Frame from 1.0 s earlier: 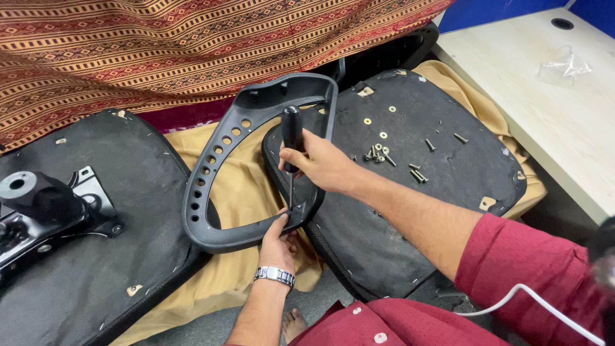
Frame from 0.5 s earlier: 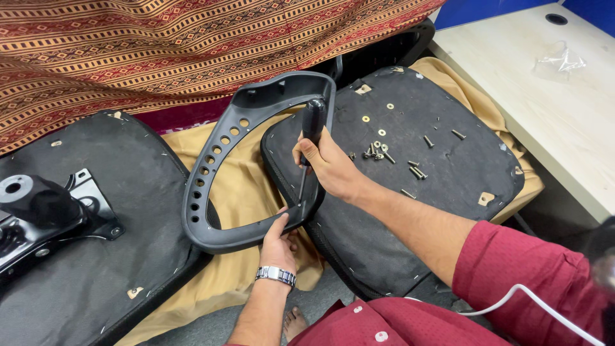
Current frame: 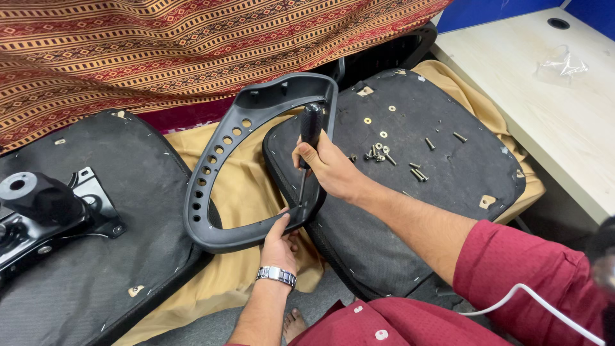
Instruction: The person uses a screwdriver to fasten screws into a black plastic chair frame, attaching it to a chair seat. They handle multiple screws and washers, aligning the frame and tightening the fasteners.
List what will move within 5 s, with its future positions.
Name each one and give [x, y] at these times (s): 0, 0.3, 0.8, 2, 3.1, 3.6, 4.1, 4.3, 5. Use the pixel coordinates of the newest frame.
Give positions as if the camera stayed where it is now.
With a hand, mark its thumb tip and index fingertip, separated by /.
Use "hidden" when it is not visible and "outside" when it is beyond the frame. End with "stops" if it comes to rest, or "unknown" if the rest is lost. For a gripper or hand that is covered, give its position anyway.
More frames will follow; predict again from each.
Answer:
black-handled screwdriver: [308, 140] [308, 141] [302, 149] [309, 147] [312, 146] [317, 142] [296, 183] [295, 189] [299, 191]
left hand: [286, 215]/[290, 207] [286, 215]/[289, 208] [285, 215]/[288, 209] [285, 215]/[288, 208] [291, 199]/[285, 192] [295, 201]/[293, 197] [284, 194]/[281, 189] [278, 195]/[277, 190] [287, 205]/[284, 200]
right hand: [300, 143]/[299, 148] [299, 144]/[299, 148] [291, 161]/[290, 152] [297, 162]/[290, 151] [299, 163]/[292, 148] [304, 158]/[297, 143] [295, 187]/[279, 179] [299, 188]/[282, 186] [306, 195]/[291, 193]

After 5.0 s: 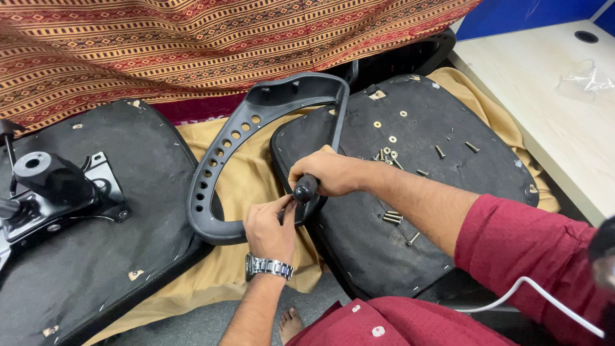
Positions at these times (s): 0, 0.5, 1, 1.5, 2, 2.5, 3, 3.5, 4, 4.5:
black-handled screwdriver: [306, 189] [302, 187] [297, 194] [294, 199] [292, 200] [288, 202] [291, 140] [343, 146] stops
left hand: [293, 202]/[290, 197] [285, 214]/[292, 222] [299, 211]/[300, 220] [299, 211]/[299, 215] stops
right hand: [313, 193]/[298, 191] [312, 189]/[298, 189] [310, 201]/[305, 198] [308, 205]/[305, 197] [308, 206]/[302, 195] [310, 204]/[303, 199] [282, 156]/[292, 150] [329, 153]/[334, 151] [335, 149]/[337, 151] [328, 155]/[332, 154]

